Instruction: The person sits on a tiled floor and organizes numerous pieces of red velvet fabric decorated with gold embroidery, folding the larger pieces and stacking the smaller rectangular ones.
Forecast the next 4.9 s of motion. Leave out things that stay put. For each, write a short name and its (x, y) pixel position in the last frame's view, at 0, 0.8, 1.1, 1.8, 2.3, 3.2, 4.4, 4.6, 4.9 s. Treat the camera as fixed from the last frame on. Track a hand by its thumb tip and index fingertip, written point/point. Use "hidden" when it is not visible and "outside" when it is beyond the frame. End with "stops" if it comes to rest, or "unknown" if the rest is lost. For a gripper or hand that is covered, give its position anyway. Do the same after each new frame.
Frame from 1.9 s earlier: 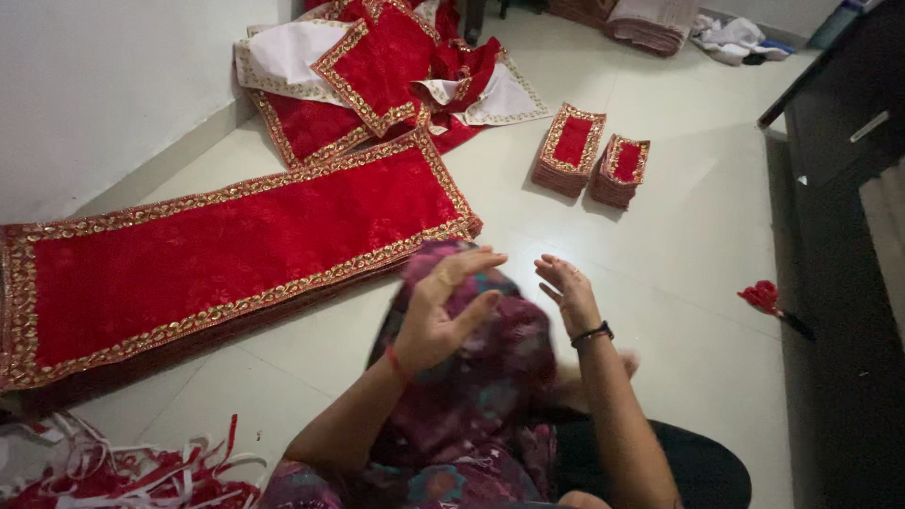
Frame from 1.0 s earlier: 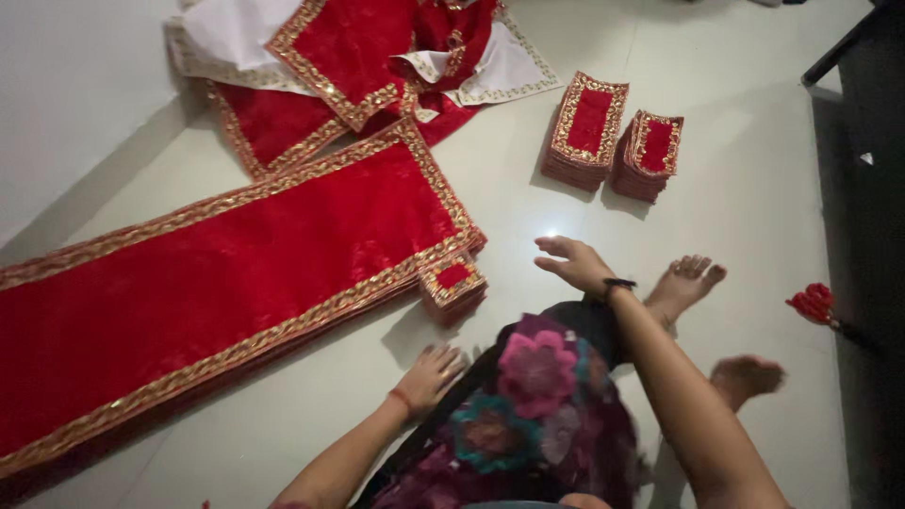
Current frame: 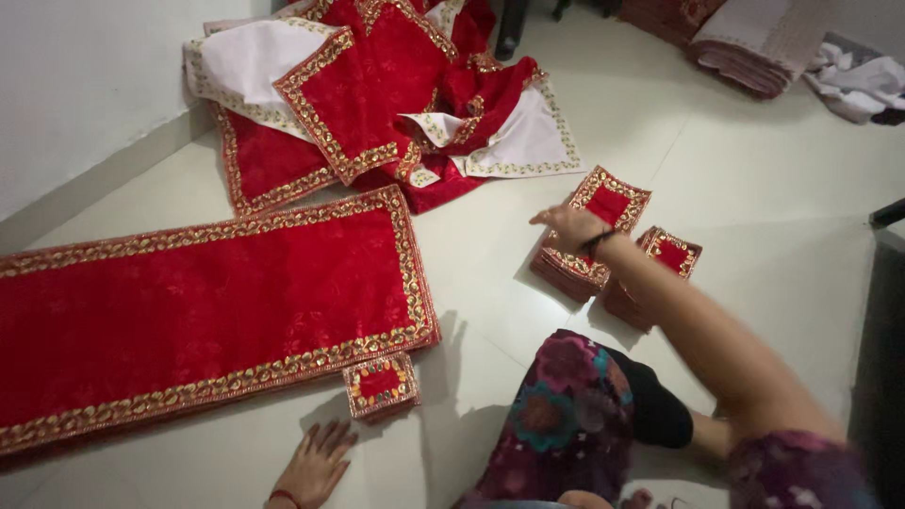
stack of medium red velvet mats: (597, 219) (597, 219) (596, 213) (563, 225) (502, 278) (422, 432) outside outside outside
stack of small red velvet mats: (662, 266) (645, 269) (649, 259) (624, 278) (624, 296) (589, 267) (421, 436) (396, 484) outside
left hand: (350, 461)/(356, 429) (507, 365)/(503, 347) (568, 257)/(532, 244) (529, 257)/(518, 263) (469, 319)/(451, 320) (396, 495)/(386, 496) outside outside outside
right hand: (541, 246)/(533, 222) (667, 278)/(651, 252) (680, 262)/(671, 245) (637, 255)/(622, 248) (627, 274)/(625, 275) (590, 250)/(593, 256) (429, 394)/(439, 397) (415, 432)/(427, 431) (394, 483)/(407, 484)

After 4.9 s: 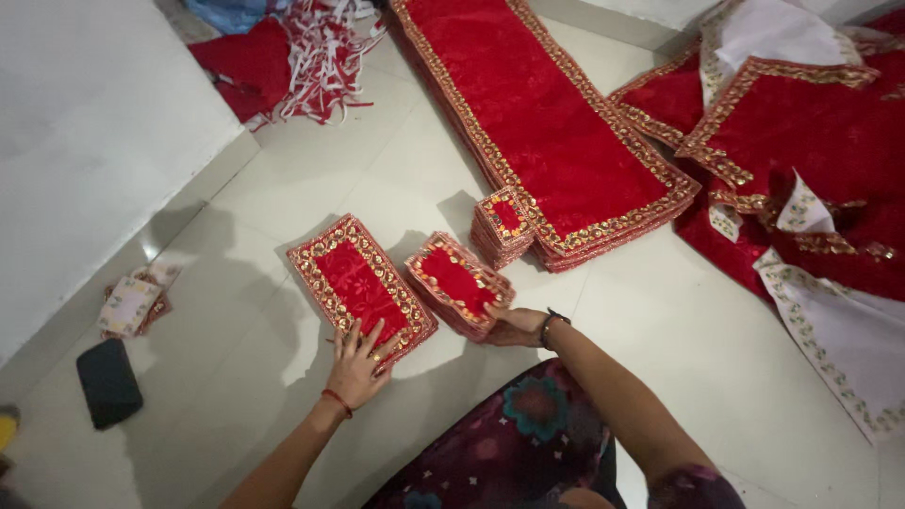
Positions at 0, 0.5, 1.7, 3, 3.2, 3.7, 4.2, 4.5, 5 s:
stack of medium red velvet mats: (361, 290) (348, 269) stops
stack of small red velvet mats: (458, 284) (450, 267) stops
red velvet runner with gold border: (846, 328) (846, 328) (873, 364) (783, 413) (767, 402) (675, 358) (717, 395) (770, 438) (799, 443)
left hand: (391, 366)/(399, 333) (495, 354)/(497, 318) (743, 413)/(728, 356) (750, 412)/(717, 394) (762, 416)/(736, 393) (716, 353)/(711, 311) (746, 437)/(747, 401) (691, 359)/(687, 357) (831, 428)/(853, 454)
right hand: (489, 306)/(482, 324) (648, 348)/(652, 341) (805, 363)/(806, 364) outside outside (850, 396)/(850, 383) (879, 436)/(895, 430) outside outside

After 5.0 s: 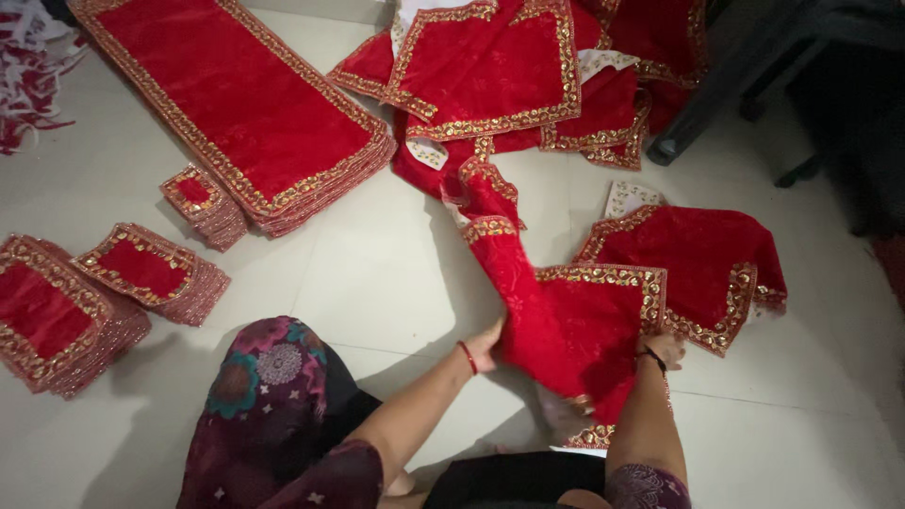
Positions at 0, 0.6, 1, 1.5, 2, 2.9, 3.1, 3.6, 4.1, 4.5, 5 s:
red velvet runner with gold border: (566, 332) (542, 335) (490, 326) (498, 361) (455, 351) (452, 374) (463, 369) (471, 371) (443, 322) (452, 333) (467, 317)
left hand: (507, 304)/(540, 320) (474, 294)/(506, 300) (353, 289)/(333, 275) (386, 294)/(382, 293) (333, 281)/(333, 284) (341, 285)/(326, 284) (340, 286)/(336, 278) (376, 292)/(368, 283) (302, 246)/(289, 243) (353, 275)/(374, 290) (374, 253)/(368, 235)
right hand: (645, 328)/(654, 322) (622, 328)/(639, 332) (620, 336)/(645, 343) (533, 333)/(561, 326) (476, 347)/(497, 330) (412, 265)/(415, 276) (508, 284)/(521, 274) (596, 365)/(612, 368) (567, 376)/(596, 384) (564, 381)/(595, 390) (581, 307)/(594, 306)

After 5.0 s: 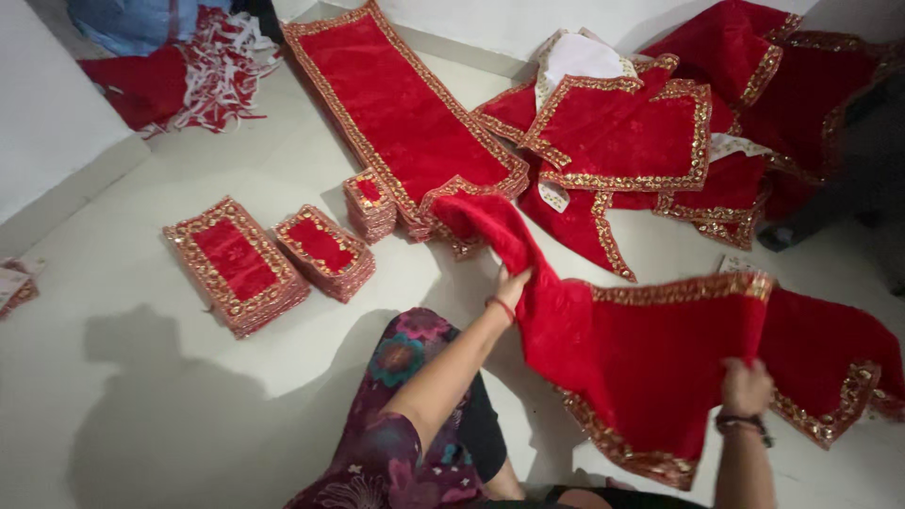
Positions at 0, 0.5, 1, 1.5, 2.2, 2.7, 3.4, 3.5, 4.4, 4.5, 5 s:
red velvet runner with gold border: (608, 339) (629, 225) (501, 169) (435, 120) (429, 167) (425, 169) (423, 166) (422, 165) (434, 168) stops
left hand: (533, 264)/(524, 248) (499, 137)/(500, 119) (441, 66)/(441, 35) outside (413, 230)/(402, 230) (420, 205)/(416, 211) (408, 204)/(382, 186) (404, 196)/(386, 182) (367, 50)/(357, 35) (367, 36)/(362, 28) (369, 124)/(353, 128)
right hand: (728, 353)/(739, 355) (801, 258)/(801, 250) (615, 172)/(608, 157) (495, 179)/(494, 169) (490, 165)/(492, 167) (502, 183)/(505, 188) (431, 210)/(439, 197) (418, 219)/(420, 196) (415, 196)/(417, 176) (414, 198)/(417, 179) (413, 207)/(419, 190)

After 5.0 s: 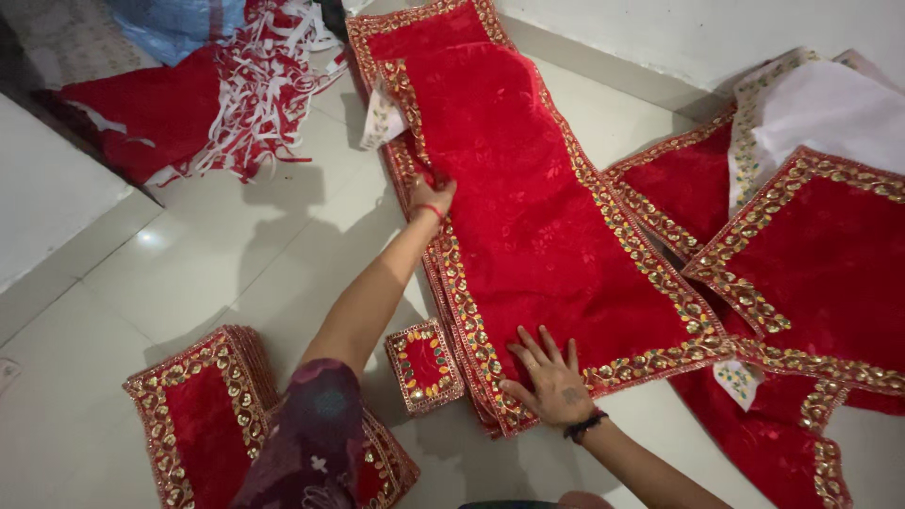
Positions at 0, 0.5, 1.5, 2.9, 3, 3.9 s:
red velvet runner with gold border: (530, 226) (519, 213) (509, 136) stops
left hand: (455, 185)/(432, 181) (442, 217)/(427, 206) outside outside outside (650, 492)/(660, 466)
right hand: (502, 386)/(514, 343) (499, 393)/(507, 339) outside outside outside outside

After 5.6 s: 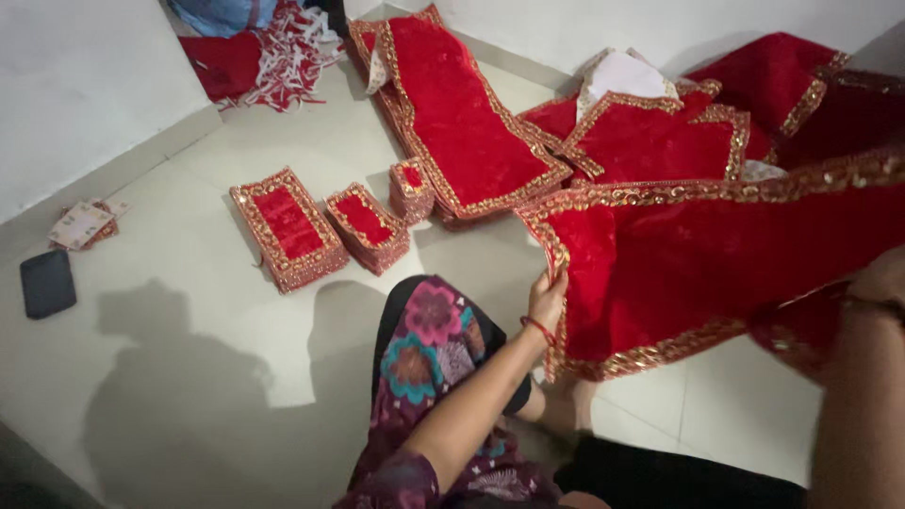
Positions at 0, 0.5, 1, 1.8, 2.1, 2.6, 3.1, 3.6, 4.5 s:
stack of long red velvet runners: (421, 158) (421, 158) (421, 158) (421, 158) (421, 158) (404, 158) (416, 161) (461, 180) (536, 262)
red velvet runner with gold border: (735, 262) (648, 138) (506, 62) (467, 129) (469, 124) (470, 137) (478, 135) (533, 157) (661, 288)
left hand: (564, 274)/(568, 269) (524, 278)/(520, 270) (495, 201)/(498, 199) (461, 219)/(462, 229) (457, 226)/(448, 238) (452, 223)/(440, 221) (472, 226)/(468, 226) (510, 245)/(499, 249) (563, 299)/(565, 309)

